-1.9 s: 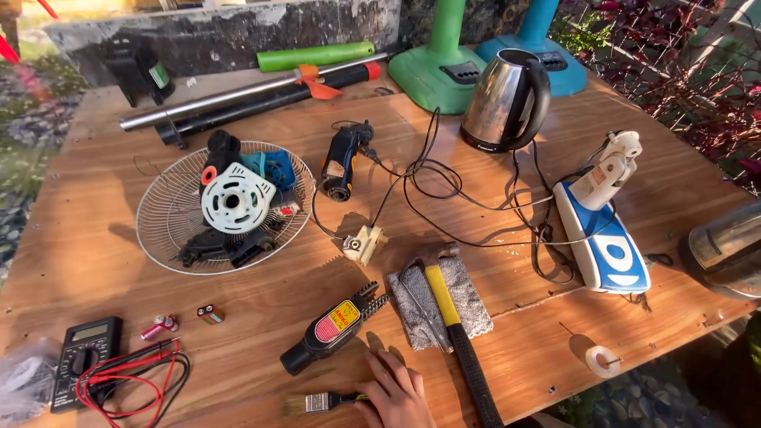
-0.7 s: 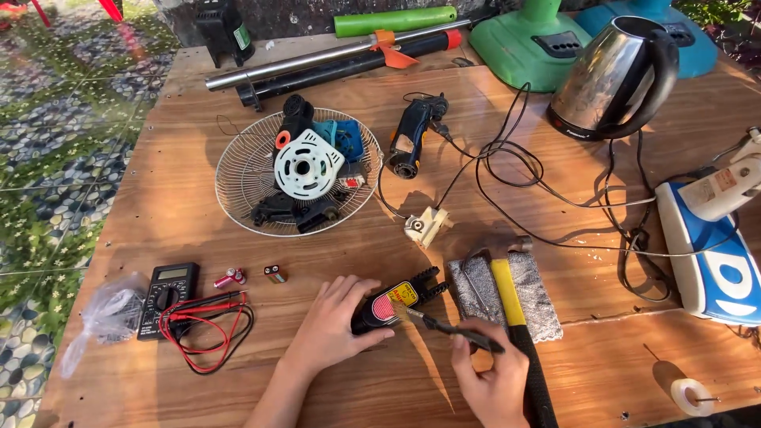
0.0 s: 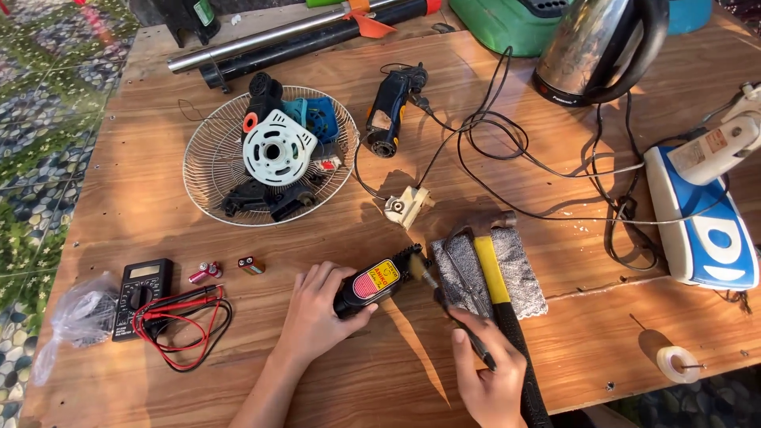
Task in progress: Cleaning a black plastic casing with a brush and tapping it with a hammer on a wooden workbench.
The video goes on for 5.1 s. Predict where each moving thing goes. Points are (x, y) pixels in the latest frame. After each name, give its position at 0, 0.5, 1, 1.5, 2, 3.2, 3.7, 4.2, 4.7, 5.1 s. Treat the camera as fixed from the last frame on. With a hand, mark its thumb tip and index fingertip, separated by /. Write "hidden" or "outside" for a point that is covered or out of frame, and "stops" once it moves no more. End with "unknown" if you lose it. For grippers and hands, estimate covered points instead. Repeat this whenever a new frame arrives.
black plastic casing with yellow and red label: (375, 283) (383, 279) (397, 282) (395, 278) (401, 287) (406, 293) (407, 294) (406, 290) (395, 282) (397, 282)
small paintbrush with black handle: (452, 308) (479, 292) (462, 300) (449, 281) (457, 286) (450, 288) (448, 279) (448, 283) (448, 283) (465, 280)
left hand: (373, 307)/(356, 276) (376, 307)/(359, 267) (378, 305)/(376, 284) (376, 304)/(376, 283) (381, 309)/(382, 289) (385, 317)/(385, 298) (385, 318)/(385, 298) (384, 317)/(384, 298) (374, 306)/(374, 287) (376, 307)/(374, 287)
right hand: (462, 333)/(455, 311) (492, 340)/(473, 310) (479, 324)/(470, 309) (462, 314)/(469, 304) (477, 315)/(490, 307) (445, 331)/(457, 322) (448, 330)/(458, 323) (449, 330)/(458, 323) (467, 323)/(473, 321) (481, 320)/(489, 317)

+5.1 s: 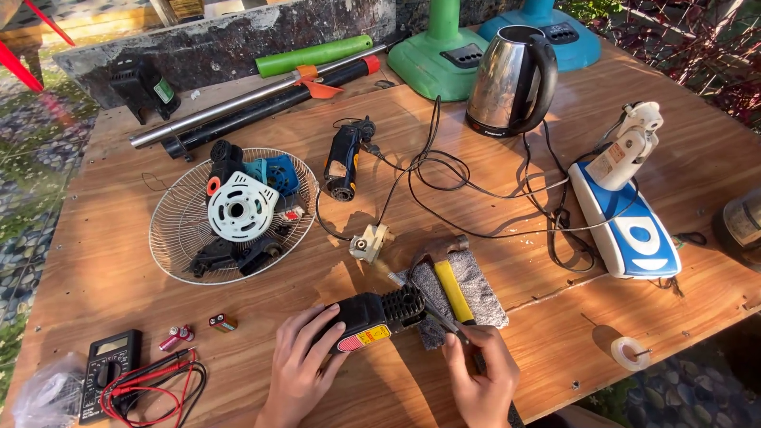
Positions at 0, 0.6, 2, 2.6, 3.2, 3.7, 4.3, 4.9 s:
black plastic casing with yellow and red label: (366, 317) (362, 316) (354, 311) (354, 309) (354, 308) (351, 305) stops
small paintbrush with black handle: (424, 304) (435, 307) (428, 309) (413, 309) (424, 306) (425, 311) (411, 313) (450, 287)
left hand: (347, 344)/(342, 325) (345, 342)/(340, 323) (341, 339)/(332, 318) (340, 337)/(332, 317) (339, 338)/(334, 318) (337, 336)/(332, 317) (338, 339)/(334, 321) (335, 338)/(328, 318)
right hand: (444, 340)/(451, 336) (452, 344)/(459, 340) (452, 350)/(453, 344) (444, 350)/(445, 352) (466, 341)/(462, 344) (457, 342)/(458, 339) (437, 351)/(432, 368) (467, 334)/(457, 360)

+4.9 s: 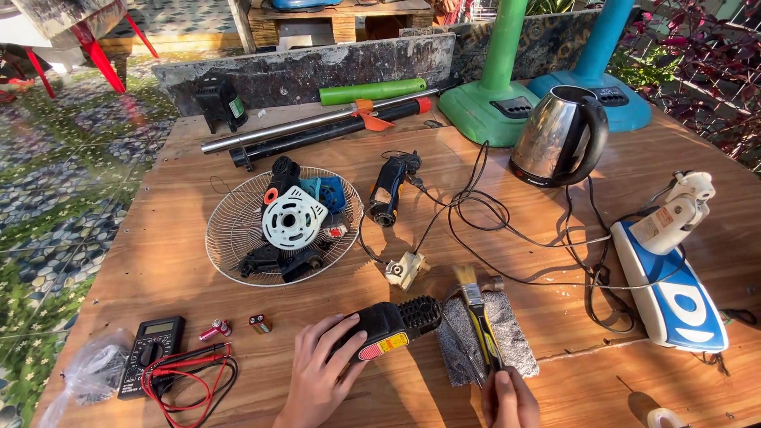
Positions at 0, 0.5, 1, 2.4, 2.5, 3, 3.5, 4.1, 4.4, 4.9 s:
small paintbrush with black handle: (482, 323) (448, 346) (519, 336) (446, 332) (497, 319) (473, 340) (427, 350) (417, 384) (439, 364) (481, 342)
right hand: (496, 374)/(482, 399) (476, 384)/(467, 405) (508, 375)/(490, 395) (461, 397)/(453, 418) (507, 384)/(488, 399) (469, 402)/(450, 400) (465, 392)/(451, 385) (466, 391)/(464, 376) (488, 385)/(487, 369) (517, 378)/(513, 362)

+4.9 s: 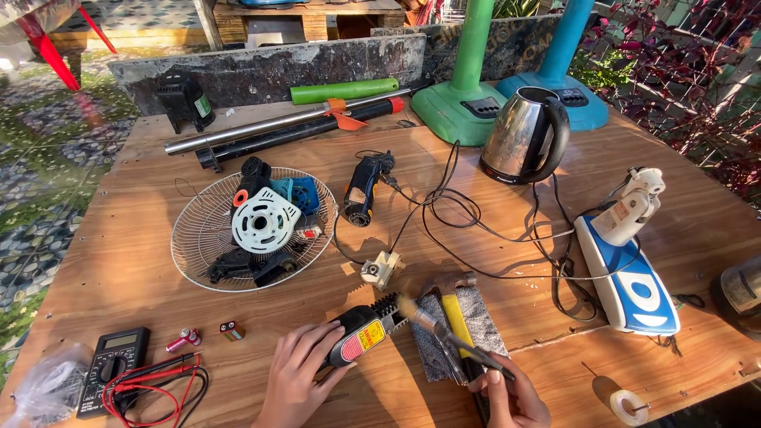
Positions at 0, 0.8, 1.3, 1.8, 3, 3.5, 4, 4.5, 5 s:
small paintbrush with black handle: (452, 339) (430, 361) (438, 351) (427, 358) (443, 344) (443, 348) (445, 345) (424, 356) (427, 363)
right hand: (486, 372)/(483, 357) (469, 387)/(460, 375) (480, 380)/(479, 365) (459, 382)/(458, 370) (465, 376)/(465, 362) (470, 372)/(469, 359) (463, 378)/(466, 362) (463, 377)/(462, 365) (454, 380)/(455, 363)

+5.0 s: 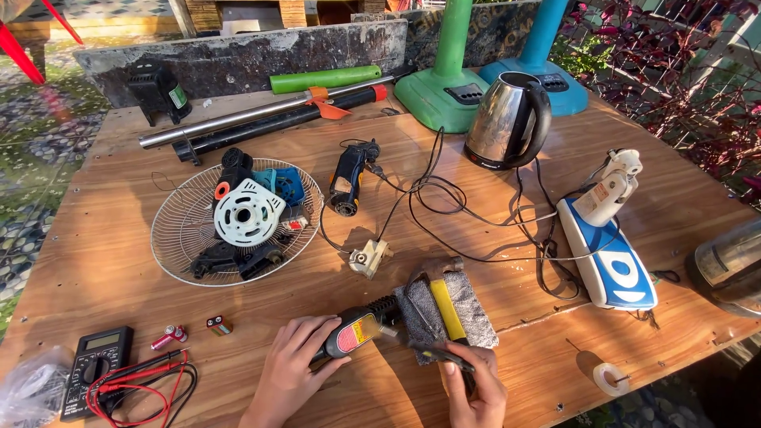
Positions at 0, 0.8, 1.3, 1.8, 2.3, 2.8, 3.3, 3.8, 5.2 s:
black plastic casing with yellow and red label: (354, 331) (352, 330) (331, 321) (333, 319) (342, 322) (345, 337) (351, 347) (352, 348) (349, 333)
small paintbrush with black handle: (419, 347) (415, 348) (408, 341) (430, 341) (423, 324) (415, 322) (423, 331) (430, 333) (425, 336)
left hand: (348, 356)/(339, 320) (349, 355)/(338, 319) (320, 334)/(313, 312) (326, 338)/(323, 318) (336, 338)/(323, 316) (337, 362)/(330, 325) (345, 365)/(339, 342) (349, 370)/(329, 339) (339, 358)/(331, 318)
right hand: (445, 362)/(445, 346) (453, 368)/(455, 347) (445, 365)/(442, 355) (450, 368)/(449, 354) (446, 364)/(442, 346) (443, 359)/(441, 344) (450, 362)/(452, 345) (465, 367)/(464, 352) (456, 366)/(458, 350)

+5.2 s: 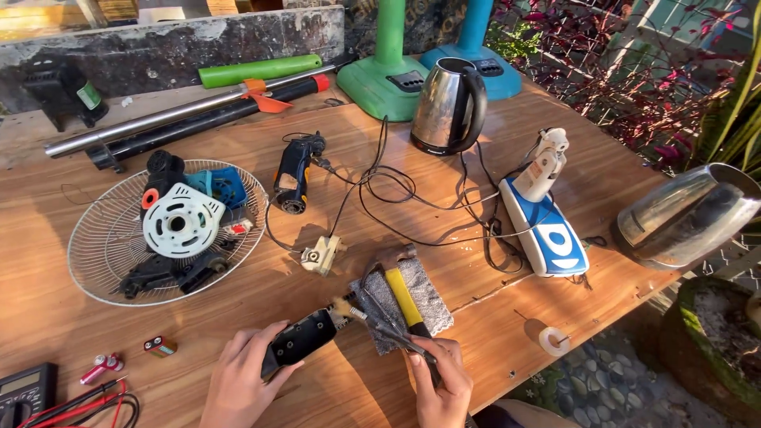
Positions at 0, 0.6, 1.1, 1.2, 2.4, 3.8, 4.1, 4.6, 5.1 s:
black plastic casing with yellow and red label: (304, 336) (303, 334) (310, 337) (309, 336) (322, 346) stops
small paintbrush with black handle: (379, 329) (356, 349) (353, 354) (369, 341) (345, 378) (376, 350) (356, 369) (366, 362) (374, 357)
left hand: (297, 362)/(284, 323) (295, 357)/(283, 324) (291, 366)/(287, 329) (295, 363)/(288, 329) (304, 372)/(301, 336) (310, 369)/(298, 333) (303, 371)/(299, 336) (299, 371)/(304, 340) (293, 370)/(304, 341)
right hand: (411, 353)/(412, 338) (401, 359)/(399, 345) (387, 377)/(385, 360) (393, 370)/(393, 352) (362, 401)/(347, 399) (414, 365)/(404, 351) (394, 380)/(385, 382) (391, 385)/(384, 384) (417, 368)/(408, 367)

